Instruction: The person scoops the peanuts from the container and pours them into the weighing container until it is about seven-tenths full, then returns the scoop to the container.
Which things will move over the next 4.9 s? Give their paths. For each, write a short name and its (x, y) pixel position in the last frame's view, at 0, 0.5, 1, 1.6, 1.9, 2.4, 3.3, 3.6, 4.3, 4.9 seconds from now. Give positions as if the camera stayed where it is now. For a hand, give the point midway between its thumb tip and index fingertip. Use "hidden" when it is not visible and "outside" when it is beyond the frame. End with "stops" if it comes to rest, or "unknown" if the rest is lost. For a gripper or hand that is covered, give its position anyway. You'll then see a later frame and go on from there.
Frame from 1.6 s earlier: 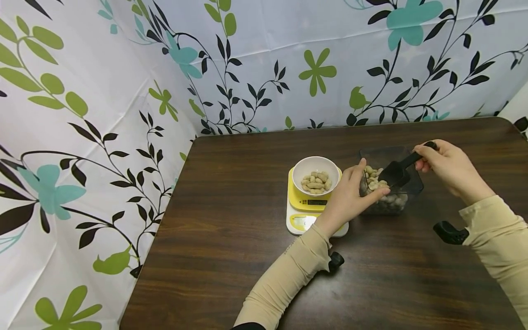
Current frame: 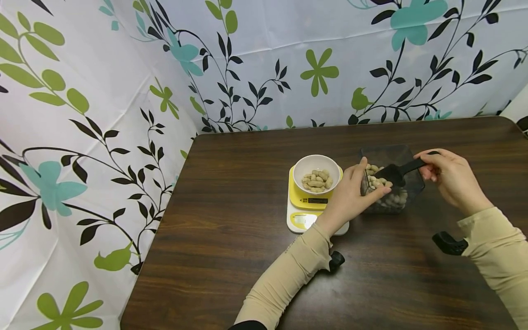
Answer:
black plastic scoop: (400, 171) (400, 173) (402, 172) (406, 170) (405, 171) (405, 170) (412, 170) (414, 169) (414, 157) (394, 145)
left hand: (371, 171) (371, 172) (371, 172) (370, 172) (370, 172) (370, 171) (372, 171) (371, 171) (366, 161) (341, 150)
right hand: (412, 155) (416, 159) (422, 158) (430, 159) (426, 160) (428, 160) (440, 161) (443, 161) (443, 147) (419, 135)

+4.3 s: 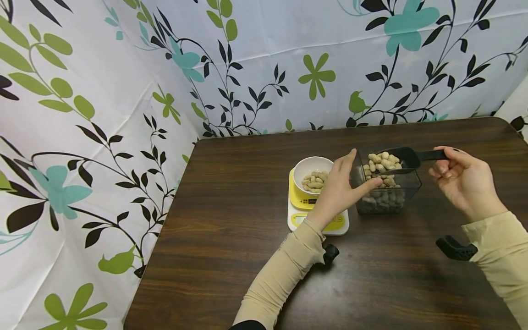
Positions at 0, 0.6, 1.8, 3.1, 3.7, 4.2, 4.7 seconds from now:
black plastic scoop: (408, 159) (388, 147) (353, 152) (344, 157) (343, 160) stops
left hand: (361, 164) (337, 153) (308, 169) (310, 174) (309, 175) unknown
right hand: (436, 149) (412, 137) (374, 140) (362, 144) stops

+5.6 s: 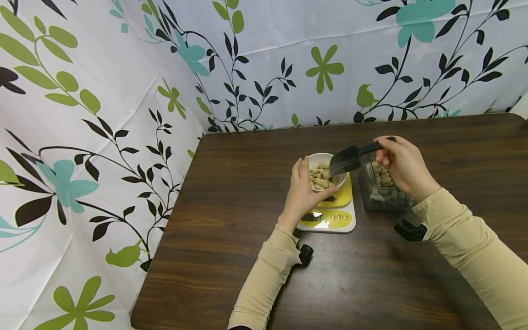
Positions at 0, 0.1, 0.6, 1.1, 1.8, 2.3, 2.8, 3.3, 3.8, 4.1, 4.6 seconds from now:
black plastic scoop: (352, 157) (352, 157) (356, 152) (384, 142) (415, 149) (413, 152) (411, 156) (407, 157) (405, 160) (401, 159) (398, 167)
left hand: (317, 171) (317, 171) (320, 167) (338, 157) (372, 163) (380, 167) stops
right hand: (371, 137) (371, 137) (380, 133) (411, 125) (439, 133) (425, 138) (415, 142) (409, 145) (406, 145) (402, 147) (400, 153)

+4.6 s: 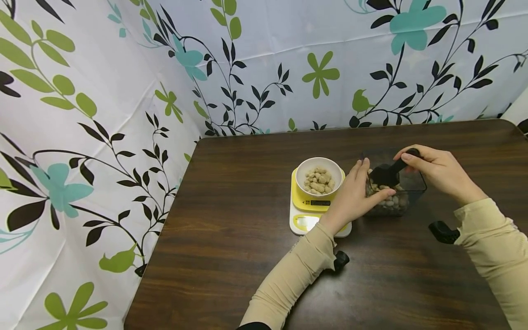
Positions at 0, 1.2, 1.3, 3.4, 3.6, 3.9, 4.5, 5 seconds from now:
black plastic scoop: (393, 171) (393, 172) (393, 174) hidden hidden hidden (407, 175) (409, 175)

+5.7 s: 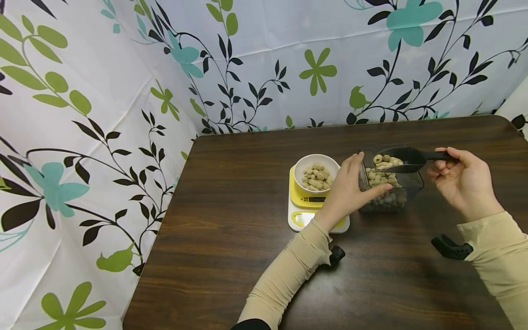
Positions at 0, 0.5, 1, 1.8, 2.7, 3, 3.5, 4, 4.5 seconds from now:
black plastic scoop: (410, 159) (394, 143) (360, 138) (344, 154) (346, 158) (348, 155) (352, 153) (382, 139) (408, 151)
left hand: (370, 168) (353, 154) (321, 154) (313, 170) unknown
right hand: (436, 149) (420, 133) (385, 131) (362, 145) (359, 144) (363, 142) (370, 138) (408, 123) (430, 126)

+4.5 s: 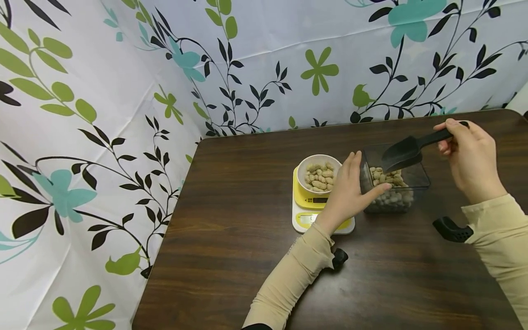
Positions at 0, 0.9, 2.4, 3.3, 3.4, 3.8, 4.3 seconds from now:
black plastic scoop: (412, 149) (406, 160) (394, 164) stops
left hand: (368, 166) (378, 170) unknown
right hand: (435, 124) (401, 148) (399, 147) (397, 153) (400, 150) (402, 148) (412, 146)

